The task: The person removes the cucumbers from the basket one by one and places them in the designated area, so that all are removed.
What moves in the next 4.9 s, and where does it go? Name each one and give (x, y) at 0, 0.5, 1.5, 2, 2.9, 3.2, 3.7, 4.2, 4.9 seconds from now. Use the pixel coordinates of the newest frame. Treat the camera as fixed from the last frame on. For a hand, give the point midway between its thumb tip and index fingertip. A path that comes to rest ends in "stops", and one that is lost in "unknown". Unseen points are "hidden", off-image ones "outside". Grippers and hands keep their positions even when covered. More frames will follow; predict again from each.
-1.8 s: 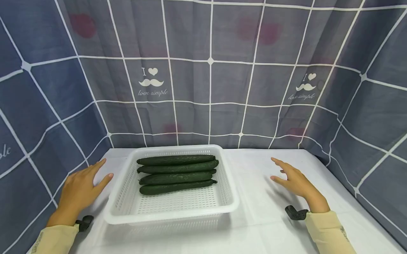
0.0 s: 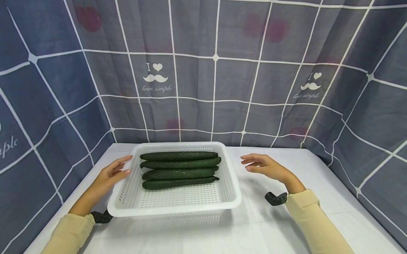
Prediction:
right hand: (244, 165) (237, 161) (227, 151) (219, 145) (201, 141) (196, 142) (187, 143) (186, 147) (186, 154)

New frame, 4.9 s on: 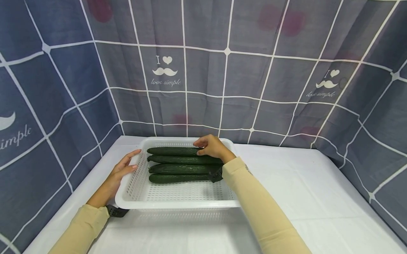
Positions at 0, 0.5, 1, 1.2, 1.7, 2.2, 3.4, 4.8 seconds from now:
dark green cucumber: (186, 151) (185, 152) (186, 152) (186, 151) (187, 149) (190, 144) (199, 139) (229, 146)
right hand: (193, 150) (192, 153) (190, 153) (190, 152) (191, 149) (194, 144) (212, 140) (245, 148)

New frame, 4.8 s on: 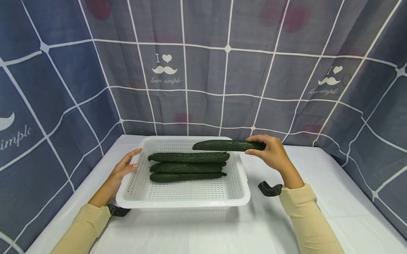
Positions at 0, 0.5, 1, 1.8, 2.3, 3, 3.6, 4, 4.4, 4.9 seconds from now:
dark green cucumber: (230, 145) (239, 144) (247, 146) (261, 148) (269, 148) (271, 153) (265, 158) (260, 162) stops
right hand: (246, 147) (255, 147) (261, 149) (274, 149) (283, 150) (284, 155) (275, 159) (271, 163) stops

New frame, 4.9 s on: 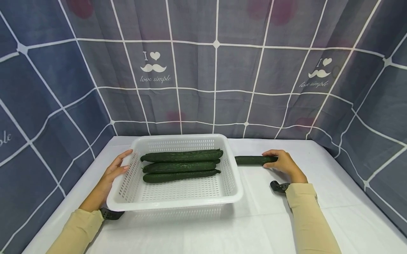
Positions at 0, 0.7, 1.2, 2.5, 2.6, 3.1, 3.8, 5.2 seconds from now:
right hand: (263, 161) (263, 156) (261, 152) (242, 152) (240, 153) (233, 156) (222, 152) (195, 147)

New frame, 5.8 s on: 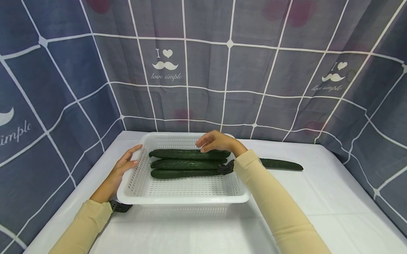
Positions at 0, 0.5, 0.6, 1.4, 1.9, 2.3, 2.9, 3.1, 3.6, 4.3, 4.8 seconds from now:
dark green cucumber: (189, 155) (189, 155) (189, 155) (190, 155) (189, 154) (189, 151) (189, 148) (188, 146) (188, 142) (195, 139) (209, 139)
right hand: (198, 149) (196, 154) (196, 155) (193, 158) (192, 154) (191, 152) (190, 147) (191, 145) (195, 141) (210, 137) (226, 138)

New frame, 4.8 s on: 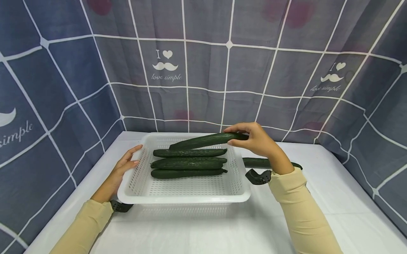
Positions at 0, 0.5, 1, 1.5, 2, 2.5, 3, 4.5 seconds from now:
dark green cucumber: (209, 140) (221, 143) (231, 148) (238, 153) (247, 154) (257, 151) (267, 151) (270, 158)
right hand: (226, 139) (239, 142) (248, 147) (256, 153) (264, 154) (275, 152) (284, 152) (287, 158)

